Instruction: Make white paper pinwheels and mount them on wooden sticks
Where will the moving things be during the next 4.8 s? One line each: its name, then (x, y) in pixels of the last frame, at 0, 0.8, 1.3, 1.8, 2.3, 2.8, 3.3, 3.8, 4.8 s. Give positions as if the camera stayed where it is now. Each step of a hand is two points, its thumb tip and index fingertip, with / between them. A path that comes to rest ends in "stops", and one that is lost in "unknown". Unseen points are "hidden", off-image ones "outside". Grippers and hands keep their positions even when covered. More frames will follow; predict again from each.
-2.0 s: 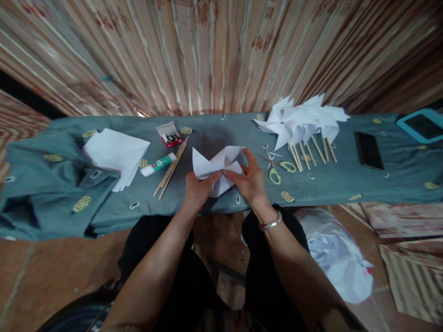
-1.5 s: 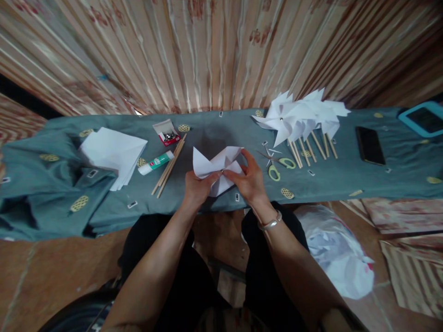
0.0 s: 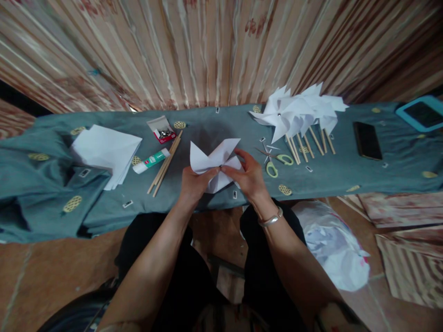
white paper pinwheel: (219, 168) (222, 179) (227, 179) (226, 178) (228, 167) (229, 177) (228, 178) (227, 178) (224, 180)
left hand: (222, 169)/(215, 164) (226, 184)/(220, 179) (214, 182)/(205, 166) (207, 175)/(202, 160) (215, 173)/(209, 165) (224, 179)/(219, 176) (227, 181)/(222, 176) (227, 181)/(222, 178) (226, 183)/(219, 179)
right hand: (219, 166)/(231, 150) (223, 177)/(234, 154) (234, 176)/(241, 154) (236, 175)/(241, 161) (241, 167)/(248, 153) (234, 181)/(236, 176) (229, 181)/(234, 181) (227, 182)/(231, 181) (224, 185)/(228, 182)

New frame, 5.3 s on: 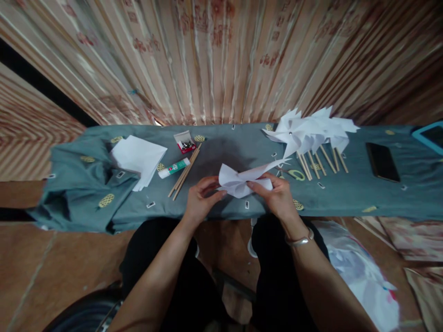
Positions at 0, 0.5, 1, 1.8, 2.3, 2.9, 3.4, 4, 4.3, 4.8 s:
white paper pinwheel: (244, 182) (244, 193) (243, 195) (241, 197) (240, 196) (254, 187) (262, 189) (273, 192) stops
wooden stick: (186, 175) (186, 175) (186, 175) (187, 170) (189, 172) (226, 173) (242, 182) (246, 184) (244, 184) (240, 187)
left hand: (228, 193)/(223, 182) (184, 175)/(185, 172) (176, 165)/(180, 160) (187, 171)/(188, 173) (190, 175)/(190, 179) (216, 181)/(218, 184) (235, 189)/(234, 189) (239, 189)/(237, 193) (237, 190)/(237, 192) (231, 192)/(233, 197)
right hand: (246, 184)/(248, 183) (249, 194)/(243, 191) (252, 197)/(244, 192) (249, 197)/(241, 191) (249, 197)/(240, 191) (263, 187)/(253, 183) unknown

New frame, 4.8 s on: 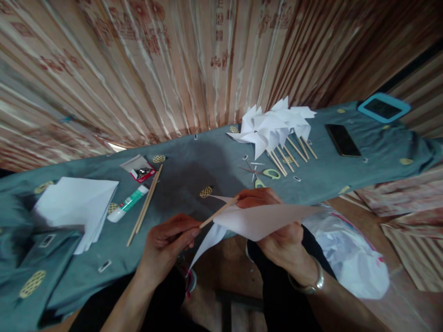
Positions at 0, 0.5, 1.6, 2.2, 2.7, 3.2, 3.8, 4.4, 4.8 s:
white paper pinwheel: (244, 219) (238, 210) (223, 199) (217, 197) (218, 196) (226, 199) (205, 219) stops
wooden stick: (209, 219) (204, 222) (197, 219) (190, 216) (193, 215) (199, 233) (198, 268) (204, 270) (206, 267)
left hand: (199, 229)/(204, 233) (196, 227)/(202, 228) (193, 225)/(199, 224) (187, 220)/(193, 220) (191, 222)/(196, 219) (195, 248)/(199, 247) (199, 290)/(203, 281) (207, 278)/(213, 273) (208, 276)/(213, 274)
right hand: (247, 214)/(236, 208) (241, 211)/(235, 207) (223, 203)/(225, 199) (216, 197)/(219, 195) (215, 198)/(220, 195) (224, 202)/(228, 195) (203, 225)/(210, 213) (209, 217)/(216, 208) (210, 218)/(218, 208)

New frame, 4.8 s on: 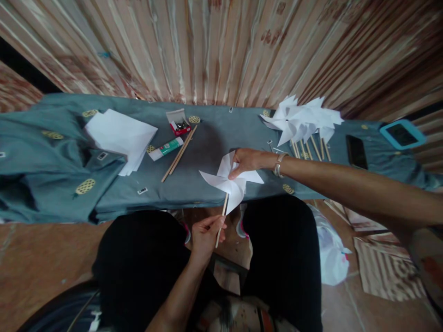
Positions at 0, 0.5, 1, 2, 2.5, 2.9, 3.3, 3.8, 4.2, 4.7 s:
white paper pinwheel: (229, 179) (229, 178) (229, 178) (236, 166) (256, 90) (256, 104) (252, 104) (253, 106) (253, 105) (260, 112)
wooden stick: (224, 211) (223, 211) (223, 211) (229, 205) (246, 137) (246, 142) (246, 141) (247, 143) (245, 144) (249, 148)
left hand: (226, 216)/(226, 219) (227, 216)/(226, 219) (227, 216)/(227, 218) (234, 210)/(232, 210) (255, 143)/(247, 149) (253, 148)/(247, 151) (252, 146)/(247, 150) (254, 151)/(247, 151) (253, 150)/(245, 152) (255, 155)/(248, 156)
right hand: (229, 179)/(237, 175) (230, 179)/(237, 176) (230, 179)/(236, 174) (236, 150)/(241, 157) (284, 123)/(273, 126) (265, 132)/(259, 135) (261, 131)/(260, 130) (262, 132)/(260, 133) (254, 136)/(253, 142) (285, 123)/(283, 122)

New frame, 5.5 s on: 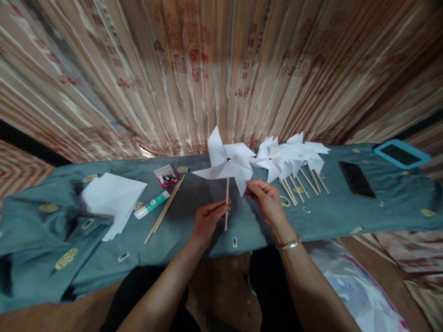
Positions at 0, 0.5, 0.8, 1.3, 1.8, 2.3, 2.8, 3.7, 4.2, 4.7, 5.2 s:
white paper pinwheel: (228, 160) (229, 160) (228, 159) (236, 164) (231, 161) (228, 160) (229, 160) (238, 167) (234, 165) (230, 162) (227, 160)
wooden stick: (227, 196) (227, 197) (227, 197) (232, 201) (229, 198) (227, 196) (228, 196) (233, 204) (231, 201) (228, 198) (226, 196)
left hand: (232, 205)/(230, 202) (232, 205)/(231, 202) (232, 205)/(229, 203) (236, 210)/(234, 207) (234, 207)/(231, 204) (232, 205)/(230, 203) (232, 207)/(230, 203) (238, 212)/(236, 209) (235, 210)/(233, 207) (233, 208)/(231, 205) (231, 207)/(229, 203)
right hand: (246, 182)/(245, 188) (236, 188)/(238, 198) (246, 183)/(245, 191) (262, 173)/(265, 168) (254, 178)/(255, 179) (244, 185)/(246, 187) (236, 190)/(238, 197) (268, 170)/(269, 171) (260, 175)/(261, 177) (253, 179)/(254, 182) (245, 185)/(245, 190)

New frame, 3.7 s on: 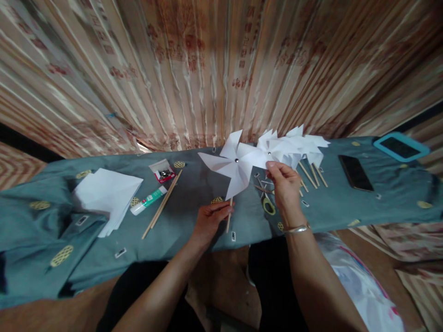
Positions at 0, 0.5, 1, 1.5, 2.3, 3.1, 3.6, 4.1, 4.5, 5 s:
white paper pinwheel: (236, 160) (232, 158) (227, 155) (225, 154) (226, 154) (236, 159) (237, 159) (234, 158) (241, 161) (241, 161)
wooden stick: (231, 198) (229, 195) (226, 192) (224, 190) (225, 190) (231, 198) (232, 196) (231, 195) (235, 198) (235, 199)
left hand: (236, 206)/(234, 203) (233, 204)/(231, 202) (231, 202)/(229, 199) (229, 201)/(227, 198) (229, 202)/(227, 197) (235, 206)/(232, 203) (237, 206)/(234, 202) (235, 204)/(232, 201) (239, 210)/(236, 205) (238, 209)/(235, 205)
right hand: (267, 163)/(267, 165) (258, 169)/(260, 171) (251, 173)/(252, 176) (243, 179)/(243, 184) (229, 187)/(231, 196) (255, 173)/(254, 177) (247, 178)/(246, 185) (257, 175)/(254, 185) (268, 168)/(264, 166) (264, 171)/(259, 178)

